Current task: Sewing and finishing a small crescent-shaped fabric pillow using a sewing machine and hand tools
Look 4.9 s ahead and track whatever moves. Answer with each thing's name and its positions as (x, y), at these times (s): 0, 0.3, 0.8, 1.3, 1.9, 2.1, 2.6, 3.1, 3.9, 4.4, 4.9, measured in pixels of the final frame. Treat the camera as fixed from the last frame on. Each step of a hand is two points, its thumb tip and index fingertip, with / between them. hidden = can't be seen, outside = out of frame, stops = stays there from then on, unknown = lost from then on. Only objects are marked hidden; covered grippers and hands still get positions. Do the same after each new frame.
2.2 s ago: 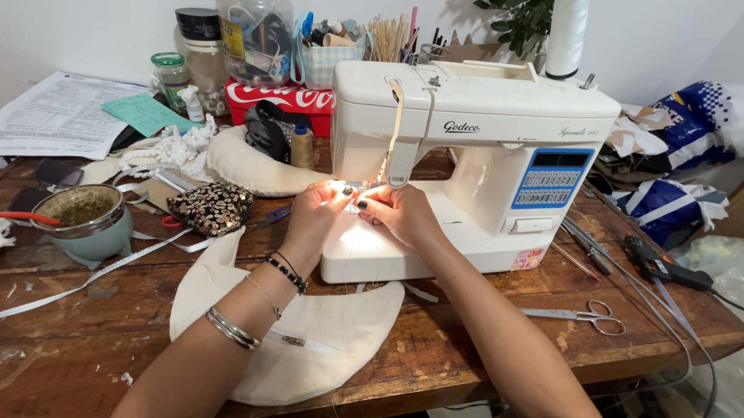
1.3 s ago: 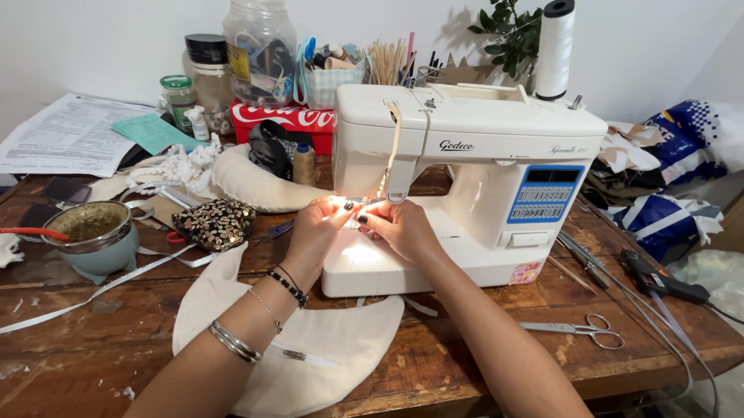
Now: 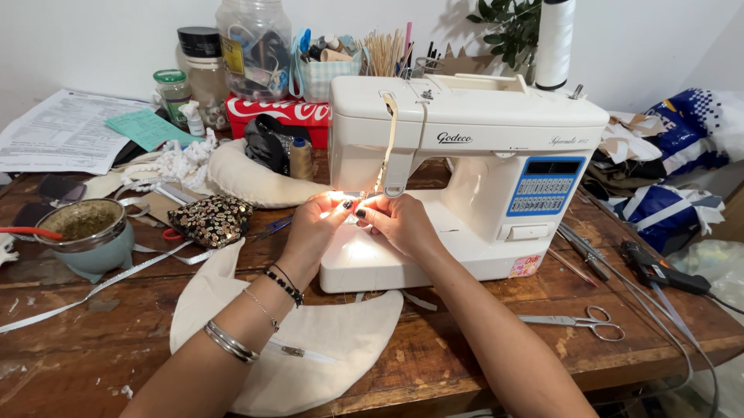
left hand: (357, 203)/(359, 205) (361, 204)/(361, 201) (339, 214)/(339, 197) (344, 209)/(337, 213) (344, 207)/(336, 218) (339, 201)/(338, 213) (338, 204)/(334, 214) (344, 206)/(335, 218) (342, 203)/(342, 203) (353, 211)/(351, 207) (347, 196)/(353, 198)

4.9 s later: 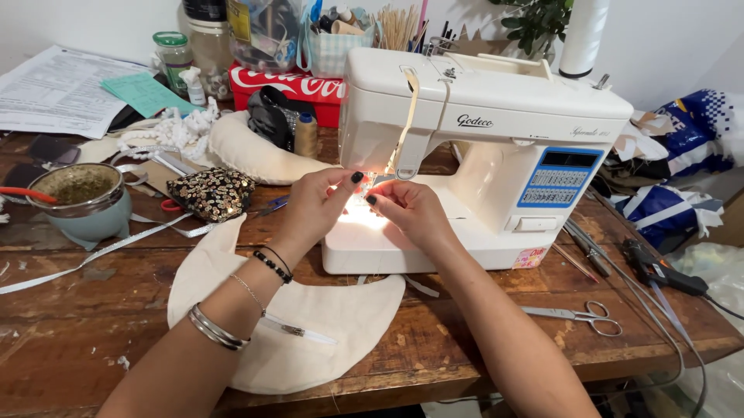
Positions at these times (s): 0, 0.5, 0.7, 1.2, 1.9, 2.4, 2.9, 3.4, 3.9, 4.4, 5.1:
thin white thread: hidden hidden hidden (208, 391) (208, 391) (208, 391) (208, 391) (270, 316) (314, 263) (348, 223) (351, 232)
hand sewing needle: hidden hidden hidden hidden hidden hidden hidden hidden hidden (401, 224) (404, 276)
left hand: (359, 177)/(364, 180) (364, 202)/(362, 196) (361, 202)/(360, 195) (366, 299)/(375, 311) (476, 299)/(486, 305) unknown
right hand: (370, 200)/(370, 199) (369, 198)/(368, 194) (373, 199)/(373, 193) (426, 299)/(425, 314) unknown

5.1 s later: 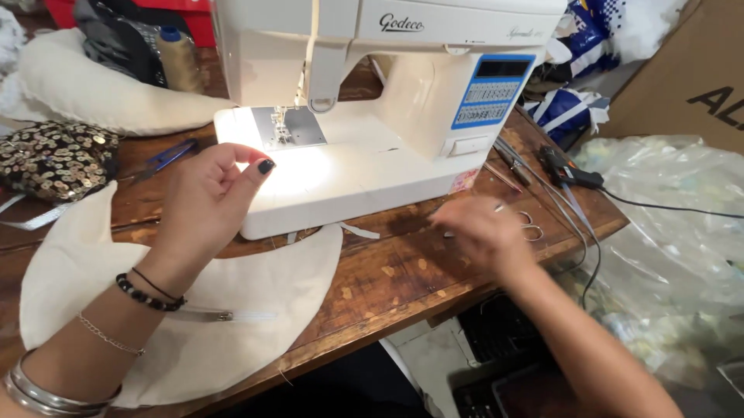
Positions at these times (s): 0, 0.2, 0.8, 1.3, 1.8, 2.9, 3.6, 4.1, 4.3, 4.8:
silver scissors: (525, 226) (525, 226) (525, 226) (525, 226) (525, 226) (500, 231) (522, 264) (353, 252) (340, 257) (350, 256)
thin white thread: (277, 186) (275, 192) (282, 213) (281, 232) (284, 209) hidden (293, 192) (291, 224) (294, 221) (290, 251)
hand sewing needle: (349, 230) (353, 247) (336, 263) (338, 206) (340, 146) hidden hidden hidden hidden hidden
left hand: (263, 165)/(263, 164) (261, 166)/(260, 165) (275, 182)/(274, 184) (268, 176)/(267, 177) (253, 166)/(254, 164) (268, 175)/(264, 178) (273, 175)/(272, 182) (280, 189)/(277, 192) (286, 196)/(277, 192) (293, 199)/(263, 210)
right hand: (451, 219)/(435, 217) (416, 233)/(409, 235) (351, 275)/(342, 264) (379, 338)/(375, 335) (331, 163)/(330, 153) (541, 244)/(509, 223) (552, 291)/(533, 269) (362, 287)/(352, 300) (342, 284)/(353, 299) (354, 294)/(375, 296)

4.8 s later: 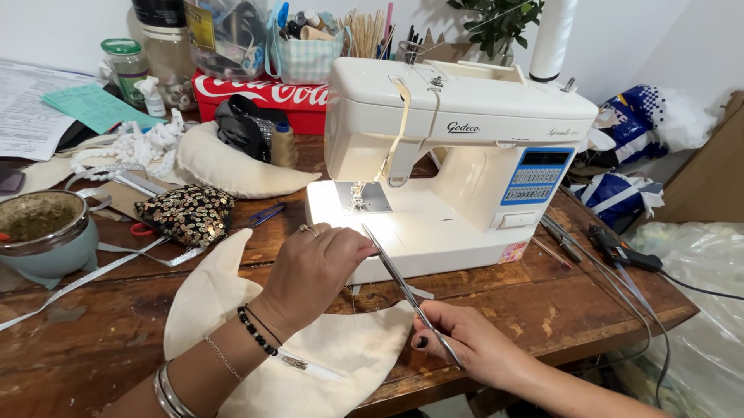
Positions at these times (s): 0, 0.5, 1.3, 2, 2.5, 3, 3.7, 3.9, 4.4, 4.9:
silver scissors: (413, 300) (531, 327) (571, 296) stops
thin white thread: (355, 296) (354, 299) (353, 287) (351, 272) (355, 278) (355, 280) (351, 277) (351, 273) (343, 265) (340, 263)
hand sewing needle: hidden hidden hidden (356, 217) (355, 230) (358, 227) (369, 230) (362, 228) (346, 221) (338, 220)
left hand: (373, 246)/(349, 253) (374, 247)/(357, 253) (357, 238)/(352, 237) (337, 212)/(339, 221) (345, 221)/(343, 234) (351, 224)/(349, 232) (343, 215)/(344, 214) (343, 214)/(344, 214) (332, 209)/(336, 212) (329, 206)/(338, 213)
right hand: (414, 334)/(430, 342) (536, 358)/(541, 345) (399, 275)/(399, 239) (357, 222)/(360, 217) (360, 234)/(358, 218) (363, 232)/(360, 228) (376, 233)/(375, 229) (384, 230)/(383, 229) (349, 227)/(349, 224) (340, 227)/(338, 227)

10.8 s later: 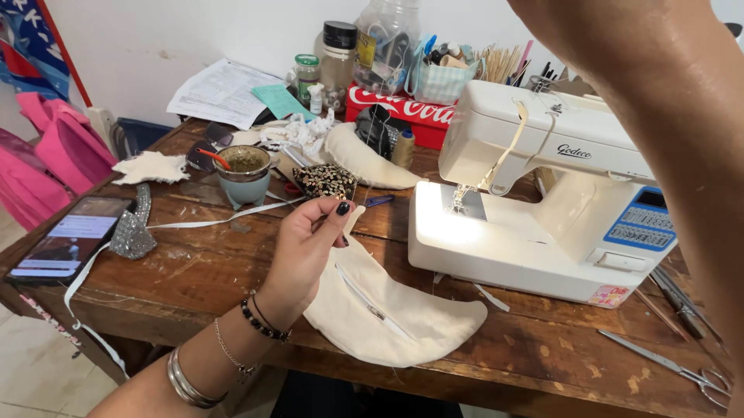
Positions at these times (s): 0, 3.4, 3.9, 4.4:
thin white thread: (359, 163) (346, 131) (353, 135) (338, 236)
left hand: (344, 207)/(350, 208) (333, 210)/(338, 189) (350, 222)/(359, 211) (331, 239)/(344, 239)

